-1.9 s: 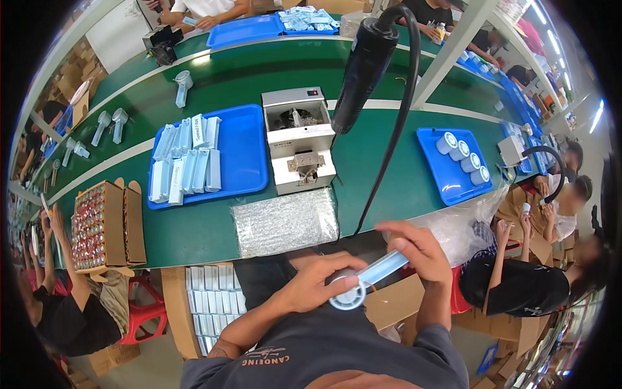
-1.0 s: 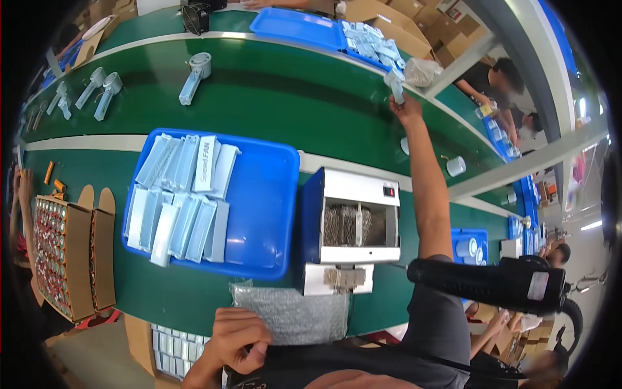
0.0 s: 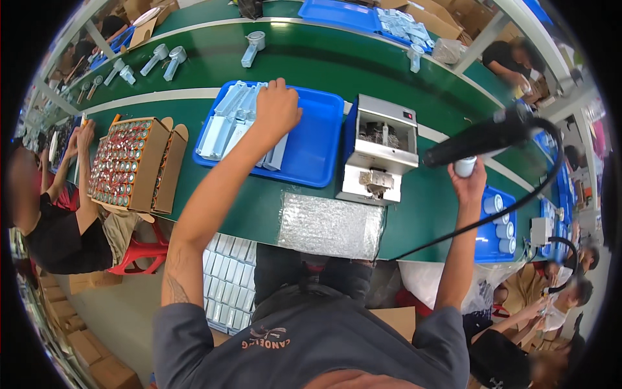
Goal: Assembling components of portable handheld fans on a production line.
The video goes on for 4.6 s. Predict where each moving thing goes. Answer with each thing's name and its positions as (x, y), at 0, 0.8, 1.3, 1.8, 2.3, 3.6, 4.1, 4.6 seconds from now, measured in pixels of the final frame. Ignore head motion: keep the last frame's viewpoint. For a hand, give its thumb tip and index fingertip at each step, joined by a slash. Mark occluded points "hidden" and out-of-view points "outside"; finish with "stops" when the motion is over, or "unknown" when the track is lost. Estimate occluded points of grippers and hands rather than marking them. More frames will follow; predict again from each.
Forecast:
round light blue fan head: (465, 165) (367, 245) (351, 246) (354, 237) (370, 249) (341, 239) (345, 243) (346, 250)
light blue fan handle shell: (299, 146) (324, 214) (309, 212) (322, 213) hidden (382, 239) (370, 253) (375, 248)
left hand: (296, 106)/(291, 99) (322, 211)/(327, 199) (301, 220)/(307, 202) (308, 216)/(323, 201) (348, 238)/(376, 230) (344, 254)/(349, 213) (355, 264)/(360, 225) (360, 265)/(363, 234)
right hand: (478, 154)/(464, 145) (351, 251)/(372, 225) (346, 247)/(343, 231) (340, 247)/(347, 222) (351, 243)/(360, 221) (360, 244)/(373, 229) (359, 251)/(369, 235) (363, 254)/(371, 234)

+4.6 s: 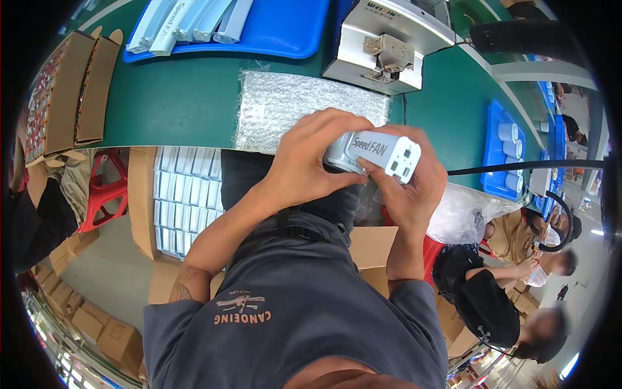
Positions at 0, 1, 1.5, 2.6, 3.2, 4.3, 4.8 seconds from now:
round light blue fan head: (340, 153) (384, 149) (385, 145) (390, 141) (392, 142) (444, 205) (444, 264)
light blue fan handle shell: (383, 153) (409, 127) (420, 117) (434, 121) (432, 112) (466, 221) (477, 230)
left hand: (358, 176)/(366, 131) (369, 164)/(359, 125) (376, 145)/(364, 115) (375, 151)/(375, 112) (373, 147)/(370, 104) (382, 219)/(417, 167) (396, 245)/(418, 181)
right hand: (365, 161)/(379, 131) (372, 148)/(381, 122) (384, 130)/(395, 119) (386, 134)/(397, 119) (408, 145)/(417, 140) (443, 222)/(467, 198) (499, 213)/(480, 203)

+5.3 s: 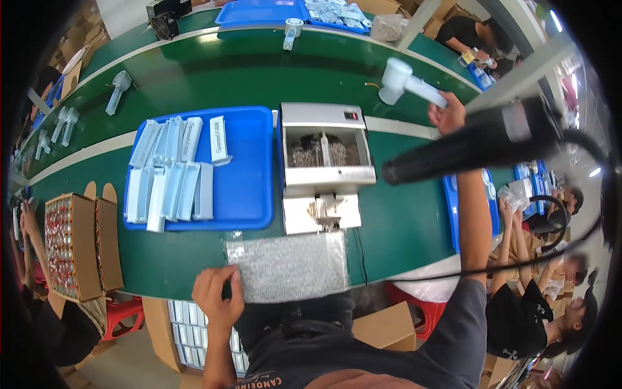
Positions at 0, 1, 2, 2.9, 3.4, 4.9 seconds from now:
round light blue fan head: (394, 81) (389, 58) stops
light blue fan handle shell: (427, 92) (395, 75) stops
round light blue fan head: hidden hidden (313, 275) (307, 265) (324, 282) (305, 284)
light blue fan handle shell: (220, 140) (220, 140) (211, 179) (274, 250) (320, 264) (337, 289)
left hand: (237, 273)/(236, 270) (232, 276)/(230, 274) (227, 190)/(214, 166) (291, 273)/(275, 236) (306, 281)/(303, 253) (328, 295)/(327, 257)
right hand: (456, 98)/(448, 100) (373, 88)/(374, 85) (294, 286)/(299, 280) (290, 264)/(286, 258) (309, 284)/(313, 249) (329, 290)/(343, 275)

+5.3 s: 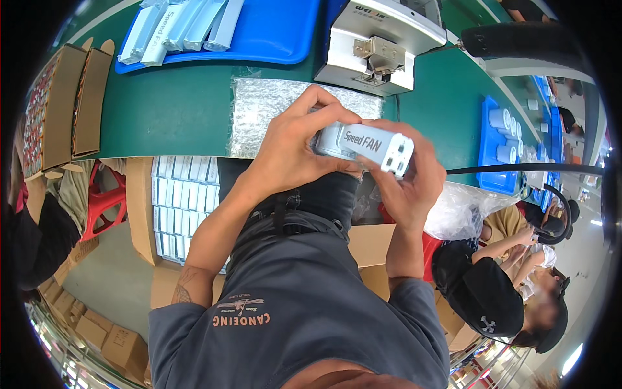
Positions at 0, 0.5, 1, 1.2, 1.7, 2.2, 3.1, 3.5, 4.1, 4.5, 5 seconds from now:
round light blue fan head: (331, 140) (351, 128) (359, 134) (353, 122) (363, 184) (427, 237) (483, 16) (482, 5) (482, 5) (482, 5) hidden
light blue fan handle shell: (375, 147) (384, 95) (409, 109) (389, 84) (430, 167) (471, 215) (485, 23) (478, 11) (478, 11) (478, 11) hidden
round light blue fan head: (506, 154) (506, 154) (506, 154) (506, 154) (506, 154) (506, 154) (506, 154) (506, 154) (506, 154) (501, 147) (402, 229)
light blue fan handle shell: (206, 17) (206, 17) (206, 17) (206, 17) (206, 17) (206, 17) (206, 17) (206, 17) outside (263, 75) (294, 96)
left hand: (352, 167)/(361, 121) (358, 147)/(350, 103) (367, 146)/(364, 108) (361, 140)/(352, 98) (360, 178)/(374, 153) (385, 243)/(410, 206) (229, 128)/(227, 128) (227, 48)/(221, 39) (204, 8)/outside (258, 65)/(251, 45) (302, 88)/(310, 74)
right hand: (362, 157)/(384, 126) (375, 142)/(379, 114) (384, 125)/(397, 119) (386, 139)/(399, 136) (423, 208)/(428, 176) (489, 193)/(467, 194) (490, 27)/(484, 24) (477, 25)/(473, 23) (489, 162)/(486, 158) (497, 144)/(512, 153) (404, 266)/(414, 196)

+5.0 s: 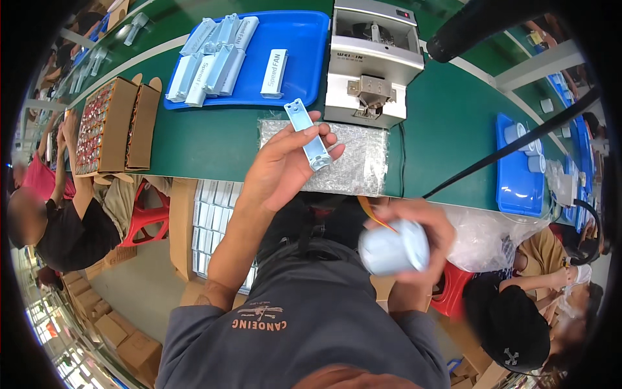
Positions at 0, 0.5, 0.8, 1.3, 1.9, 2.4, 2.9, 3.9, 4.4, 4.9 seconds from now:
round light blue fan head: (394, 247) (365, 210) (358, 195) (356, 181) (352, 181) (352, 173) (351, 177) (345, 168) (341, 186) (328, 223)
light blue fan handle shell: (308, 134) (311, 143) (310, 137) (309, 138) (317, 142) (366, 154) (376, 179) (354, 131) (354, 132) (384, 214)
left hand: (312, 128)/(322, 115) (311, 136)/(324, 124) (316, 133)/(323, 114) (337, 153)/(319, 116) (344, 161)/(326, 121) (358, 183)/(360, 131) (364, 194)/(368, 151) (359, 174)/(348, 140) (340, 186)/(343, 148) (342, 229)/(362, 205)
right hand: (399, 285)/(407, 217) (363, 238)/(372, 174) (355, 222)/(374, 164) (344, 198)/(369, 166) (344, 197)/(363, 171) (354, 193)/(375, 159) (360, 203)/(372, 158) (353, 166)/(358, 153) (372, 165)/(373, 168) (406, 212)/(391, 199)

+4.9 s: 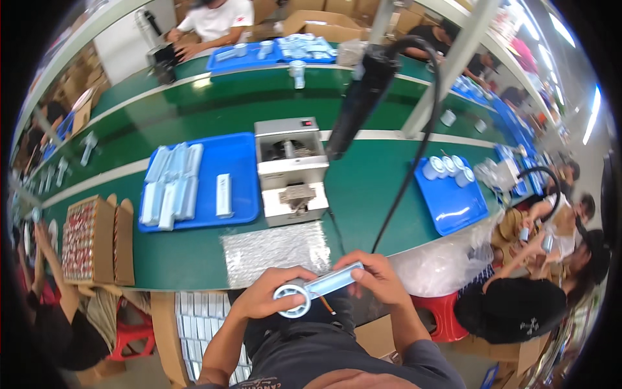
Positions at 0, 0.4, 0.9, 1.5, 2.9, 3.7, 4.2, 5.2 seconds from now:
round light blue fan head: (292, 300) (401, 295) (378, 89) (386, 84) hidden hidden hidden hidden
light blue fan handle shell: (334, 280) (420, 251) (395, 101) (389, 95) hidden hidden hidden hidden
round light blue fan head: (465, 176) hidden hidden hidden (474, 226) (301, 298) (299, 290) (294, 286)
light blue fan handle shell: (224, 194) (224, 194) (224, 194) (224, 194) (254, 242) (254, 242) (260, 247) (262, 247)
left hand: (305, 301)/(316, 280) (266, 274)/(265, 263) (237, 267)/(235, 267) (233, 274)/(232, 275) (247, 246)/(225, 228) (250, 240)/(254, 232) (258, 242)/(265, 236) (262, 241)/(266, 237)
right hand: (351, 272)/(337, 268) (428, 217)/(414, 239) (402, 101)/(398, 104) (396, 99)/(394, 100) (476, 238)/(491, 202) (319, 314)/(295, 283) (320, 307)/(300, 274) (314, 305)/(302, 266)

